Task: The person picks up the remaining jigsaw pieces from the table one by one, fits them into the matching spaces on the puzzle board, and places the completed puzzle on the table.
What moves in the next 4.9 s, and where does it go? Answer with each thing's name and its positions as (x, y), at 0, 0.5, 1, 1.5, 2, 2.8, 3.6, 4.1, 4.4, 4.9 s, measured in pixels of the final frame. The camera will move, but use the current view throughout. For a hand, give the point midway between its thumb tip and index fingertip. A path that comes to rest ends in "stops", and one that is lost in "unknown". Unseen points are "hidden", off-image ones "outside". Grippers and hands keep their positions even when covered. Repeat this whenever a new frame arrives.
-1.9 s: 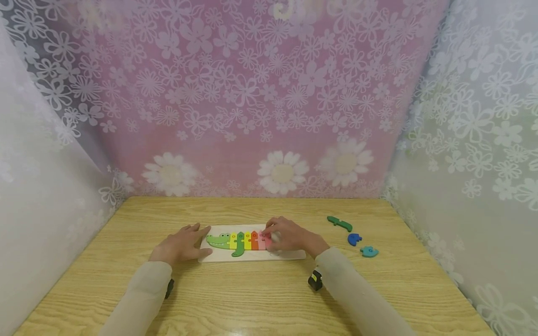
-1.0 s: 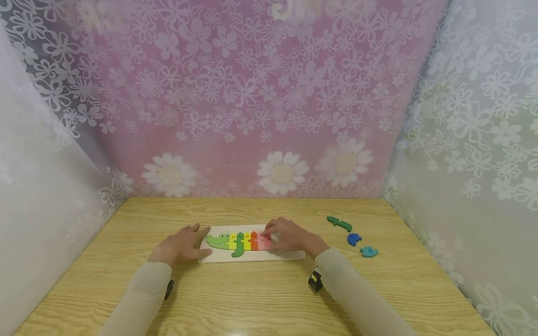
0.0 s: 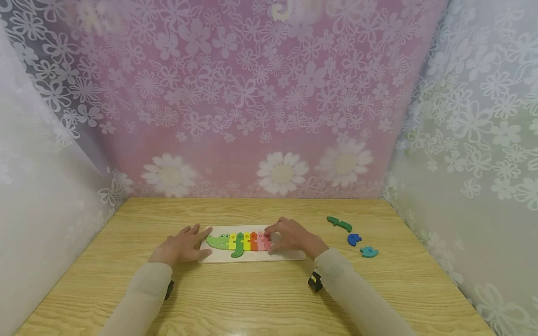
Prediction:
dark green leg puzzle piece: (340, 223) (340, 223) (340, 223) (340, 223) (338, 222) (337, 221) (326, 226) (327, 228) (324, 229) (318, 228)
right hand: (271, 244) (271, 245) (273, 244) (289, 231) (315, 223) (341, 223) (329, 227) (327, 229) (325, 230) (319, 228)

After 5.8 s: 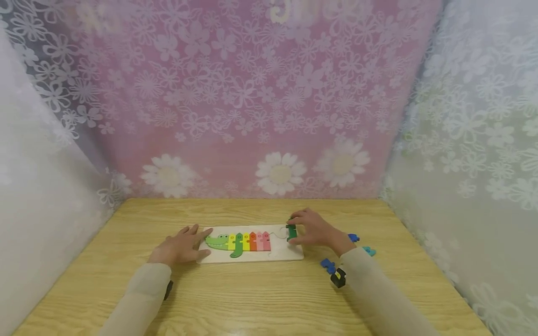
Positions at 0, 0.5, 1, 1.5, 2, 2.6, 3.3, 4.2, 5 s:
dark green leg puzzle piece: (292, 232) (285, 234) (279, 237) (275, 241) stops
right hand: (294, 232) (286, 234) (281, 238) (276, 243) (275, 244) (274, 246) (275, 247) (281, 239) (315, 242)

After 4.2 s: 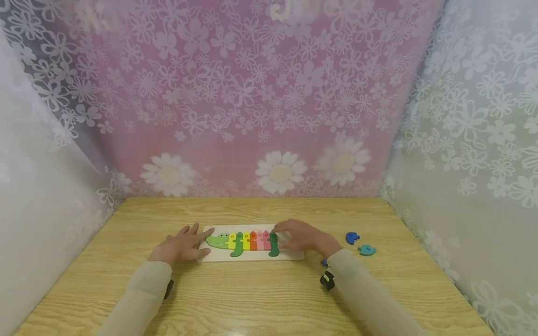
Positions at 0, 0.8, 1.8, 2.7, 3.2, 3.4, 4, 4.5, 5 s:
blue body puzzle piece: (324, 263) (324, 263) (329, 264) (328, 260) (328, 263) (328, 263) (329, 262) (325, 256) (314, 246)
right hand: (281, 238) (315, 241) (331, 268) (331, 260) (334, 254) (328, 254) (331, 263) (327, 255) (317, 245)

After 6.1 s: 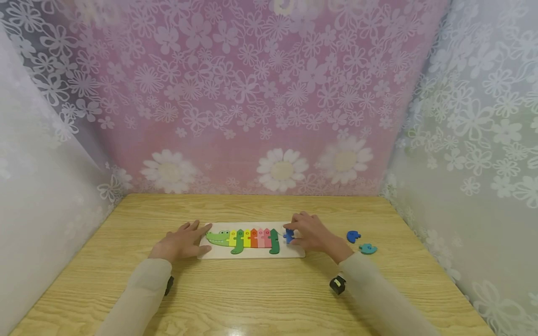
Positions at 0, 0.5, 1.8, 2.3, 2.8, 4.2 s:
right hand: (292, 235) (286, 238) (284, 239) (284, 239) (285, 240) (342, 243)

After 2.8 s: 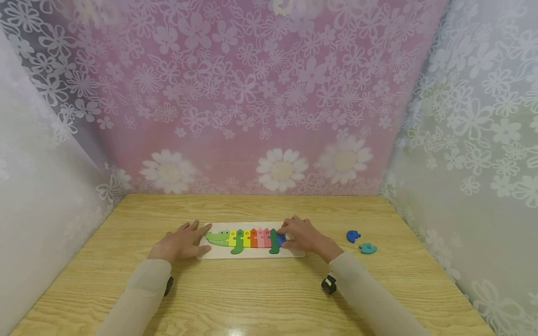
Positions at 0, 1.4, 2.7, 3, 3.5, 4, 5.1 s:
teal puzzle piece: (367, 248) hidden (365, 247) (363, 247) (355, 243) (341, 237) (311, 232)
right hand: (284, 240) (342, 243) (363, 251) (360, 252) (353, 246) (340, 237) (310, 233)

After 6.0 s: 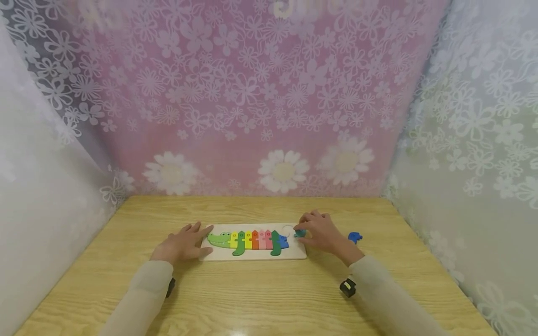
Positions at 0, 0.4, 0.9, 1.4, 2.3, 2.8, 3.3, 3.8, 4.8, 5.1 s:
right hand: (301, 234) (297, 235) (292, 236) (291, 239) (291, 241) (291, 241) (292, 241) (296, 238) (340, 228) (351, 232)

